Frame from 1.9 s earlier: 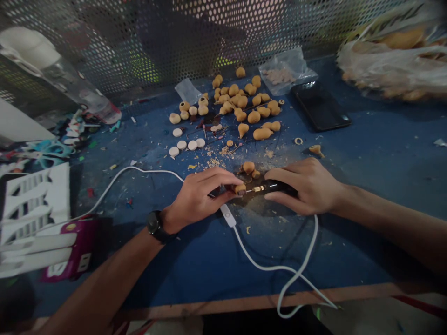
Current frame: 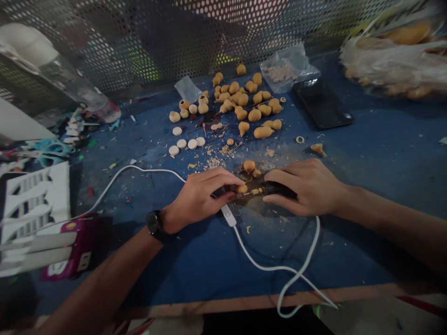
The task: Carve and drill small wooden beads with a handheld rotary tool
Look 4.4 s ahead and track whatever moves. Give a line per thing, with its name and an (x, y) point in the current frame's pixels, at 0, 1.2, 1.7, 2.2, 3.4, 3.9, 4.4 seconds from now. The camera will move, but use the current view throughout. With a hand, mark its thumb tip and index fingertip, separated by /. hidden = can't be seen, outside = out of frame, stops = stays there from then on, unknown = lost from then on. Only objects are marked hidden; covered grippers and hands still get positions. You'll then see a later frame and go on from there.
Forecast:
black handheld rotary tool: (277, 188) (279, 186) (282, 178) (278, 185) stops
right hand: (263, 199)/(263, 186) (265, 195)/(268, 183) (267, 187)/(272, 177) (264, 192)/(267, 181) stops

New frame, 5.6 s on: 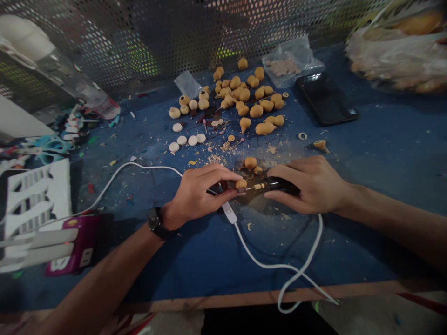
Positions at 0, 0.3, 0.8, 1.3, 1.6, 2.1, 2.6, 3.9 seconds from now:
black handheld rotary tool: (279, 184) (280, 184) (280, 184) (281, 181) (287, 177) (279, 183) stops

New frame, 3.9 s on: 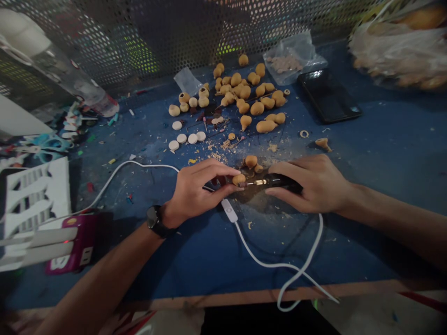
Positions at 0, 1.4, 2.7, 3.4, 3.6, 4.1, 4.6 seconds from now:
left hand: (243, 186)/(240, 178) (243, 187)/(241, 179) (243, 190)/(242, 181) (247, 195)/(244, 182) (248, 194)/(243, 181) (247, 193)/(242, 180) (246, 189)/(241, 178)

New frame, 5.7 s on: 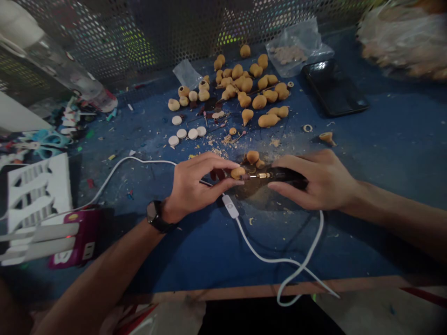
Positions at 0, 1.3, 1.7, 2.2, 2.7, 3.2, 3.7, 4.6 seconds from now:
black handheld rotary tool: (285, 175) (284, 175) (284, 177) (285, 178) (290, 173) (298, 161) (294, 165) (292, 166)
left hand: (246, 181)/(239, 171) (247, 183)/(241, 173) (246, 184)/(241, 174) (246, 184)/(243, 175) (247, 184)/(241, 174) (245, 183)/(240, 174) (233, 180)/(228, 178) (235, 177)/(243, 169)
right hand: (268, 183)/(269, 172) (268, 185)/(269, 173) (267, 187)/(270, 176) (268, 187)/(268, 176) (271, 183)/(271, 175) (277, 168)/(282, 165) (274, 171)/(279, 169) (272, 174)/(277, 170)

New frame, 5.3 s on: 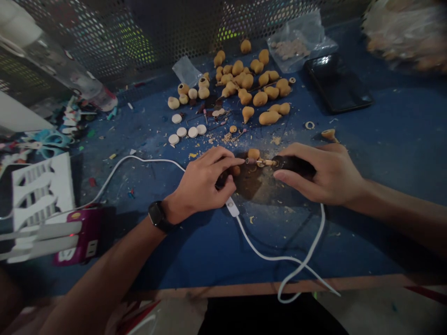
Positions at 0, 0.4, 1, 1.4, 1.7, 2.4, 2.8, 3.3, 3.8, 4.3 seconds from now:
black handheld rotary tool: (292, 165) (292, 165) (291, 166) (285, 171) (285, 171) (284, 174) stops
left hand: (229, 175)/(245, 166) (234, 171)/(243, 160) (238, 171)/(236, 159) (243, 181)/(242, 160) (246, 185)/(242, 167) (248, 194)/(242, 175) stops
right hand: (273, 173)/(277, 168) (274, 171)/(279, 168) (271, 174)/(276, 168) (268, 180)/(270, 170) stops

